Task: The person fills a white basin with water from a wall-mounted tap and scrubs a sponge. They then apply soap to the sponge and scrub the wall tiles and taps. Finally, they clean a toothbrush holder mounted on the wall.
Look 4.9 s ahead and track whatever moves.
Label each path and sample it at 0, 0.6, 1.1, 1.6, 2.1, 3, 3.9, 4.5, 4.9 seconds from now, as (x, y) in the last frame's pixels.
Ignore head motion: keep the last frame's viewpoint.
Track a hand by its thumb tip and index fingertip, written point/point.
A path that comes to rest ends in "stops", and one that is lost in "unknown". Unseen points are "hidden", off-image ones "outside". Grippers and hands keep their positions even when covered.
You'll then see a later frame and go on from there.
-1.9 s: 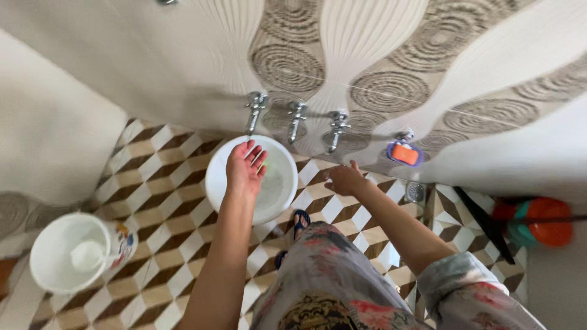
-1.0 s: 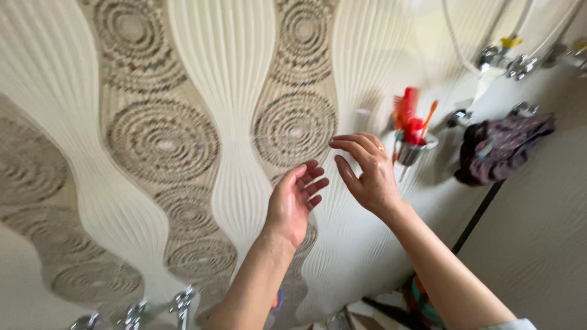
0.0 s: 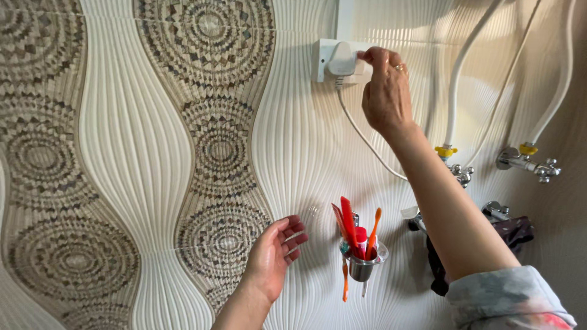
left hand: (283, 222)/(297, 220) (200, 305)/(210, 301) outside outside outside outside outside outside outside
right hand: (380, 83)/(370, 56) (267, 290)/(257, 281) outside outside outside outside outside outside outside

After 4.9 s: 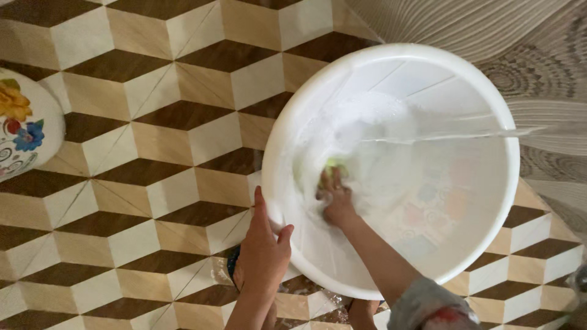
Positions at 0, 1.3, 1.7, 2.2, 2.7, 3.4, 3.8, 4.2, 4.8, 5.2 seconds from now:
white plastic basin: (391, 171) (384, 173) (383, 169) (372, 178) (375, 174) stops
yellow-green mesh sponge: (331, 171) (359, 138) (321, 146) (348, 121) (368, 137) (348, 153) (339, 184) (303, 208) (303, 211) (306, 179)
left hand: (291, 229)/(255, 185) (283, 233)/(245, 191) (286, 229)/(245, 187) (280, 228)/(245, 191) (364, 109)/(339, 98) (342, 131)/(348, 141) (279, 193)/(291, 196) (274, 196)/(290, 198) (290, 196)/(284, 184) (281, 177)/(289, 175)
right hand: (327, 204)/(317, 189) (341, 157)/(358, 131) (333, 154)/(325, 143) (355, 131)/(356, 120) (404, 152)/(390, 102) (400, 137)/(392, 127) (365, 174)/(386, 154) (307, 209)/(308, 192) (306, 204)/(310, 198) (326, 195)/(338, 164)

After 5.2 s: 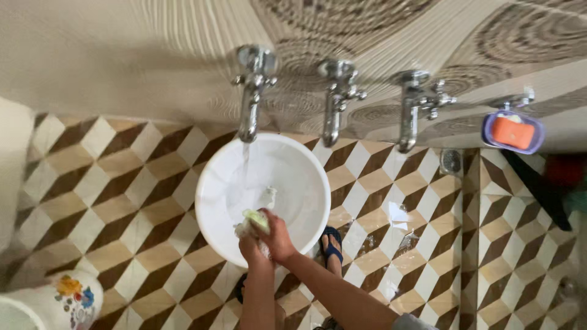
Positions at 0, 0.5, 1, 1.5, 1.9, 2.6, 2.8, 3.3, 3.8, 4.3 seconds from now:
yellow-green mesh sponge: (255, 223) (253, 214) (282, 198) stops
purple soap dish with orange soap: (513, 133) (513, 133) (512, 136) (503, 145) (424, 245) outside hidden hidden hidden hidden
left hand: (247, 229)/(253, 224) (235, 215)/(241, 208) (358, 183)/(356, 181) (453, 164)/(449, 165) (375, 211)/(375, 209) outside/(21, 269) outside unknown
right hand: (254, 230)/(253, 212) (315, 212)/(317, 190) (496, 165)/(518, 126) (493, 171)/(511, 136) (432, 271)/(431, 217) outside unknown

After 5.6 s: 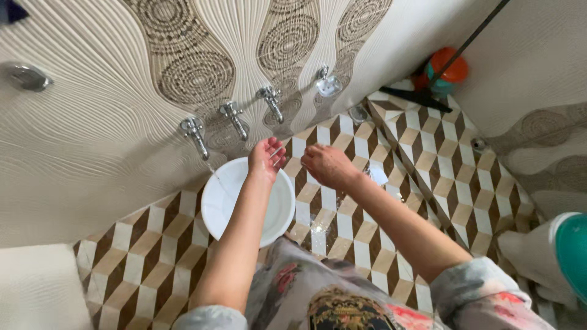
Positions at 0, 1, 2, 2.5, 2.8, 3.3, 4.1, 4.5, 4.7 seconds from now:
yellow-green mesh sponge: (259, 193) (259, 193) (263, 221) (243, 206) (241, 204) (318, 131) (334, 105) (327, 119) (335, 125)
left hand: (267, 142)/(274, 142) (245, 227)/(248, 219) (268, 231)/(271, 231) (234, 211)/(238, 204) (232, 206)/(235, 202) (303, 127)/(298, 128) (317, 119)/(319, 121) (320, 115)/(323, 118) (322, 111)/(331, 115)
right hand: (305, 166)/(308, 164) (292, 191)/(291, 191) (271, 215)/(270, 217) (248, 209)/(243, 202) (245, 197)/(247, 193) (316, 124)/(315, 121) (335, 113)/(330, 110) (335, 123)/(328, 112) (349, 128)/(336, 111)

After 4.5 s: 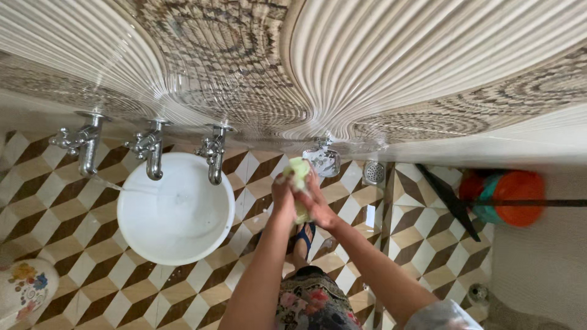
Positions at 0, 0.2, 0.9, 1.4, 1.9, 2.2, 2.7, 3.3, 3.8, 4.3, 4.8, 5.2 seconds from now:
yellow-green mesh sponge: (298, 179) (299, 195) (326, 165) (326, 162) (320, 161) (328, 162) (328, 160) (314, 163) (340, 157) (315, 171) (359, 151) (341, 144)
left hand: (291, 171)/(296, 172) (293, 171)/(306, 178) (287, 158)/(301, 166) (287, 157)/(300, 162) (287, 155)/(300, 159) (288, 155)/(303, 162) (290, 155)/(303, 161) (287, 154)/(294, 158) (311, 157)/(306, 163) (306, 151)/(298, 151) (293, 159)/(297, 161) (269, 166)/(284, 170)
right hand: (298, 196)/(302, 174) (307, 217)/(306, 185) (332, 178)/(326, 164) (325, 172)/(327, 152) (316, 174)/(320, 154) (331, 178)/(327, 158) (324, 172)/(325, 154) (316, 181)/(314, 162) (339, 162)/(336, 152) (312, 169)/(310, 157) (350, 148)/(349, 148) (320, 142)/(327, 145)

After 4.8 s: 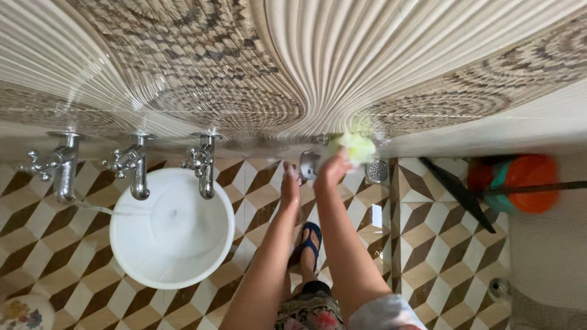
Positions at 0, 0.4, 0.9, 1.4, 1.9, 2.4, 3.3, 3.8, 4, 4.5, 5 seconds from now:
yellow-green mesh sponge: (355, 148) (337, 142) (342, 139) (337, 147) (338, 166) (320, 172) (310, 198) (326, 176) (328, 163) (318, 165) (321, 167)
left hand: (286, 163)/(292, 164) (262, 172)/(280, 174) (254, 177)/(275, 177) (263, 176)/(282, 176) (274, 185)/(287, 187) (170, 210)/(180, 212) (300, 180)/(302, 183) (313, 178)/(317, 178) (295, 174)/(309, 168) (279, 168)/(302, 170) (275, 166)/(299, 167)
right hand: (346, 146)/(345, 145) (314, 142)/(323, 144) (333, 131)/(335, 131) (326, 140)/(328, 138) (332, 181)/(335, 169) (323, 177)/(321, 169) (299, 216)/(304, 177) (321, 185)/(332, 164) (330, 171)/(326, 151) (323, 174)/(317, 160) (323, 179)/(313, 164)

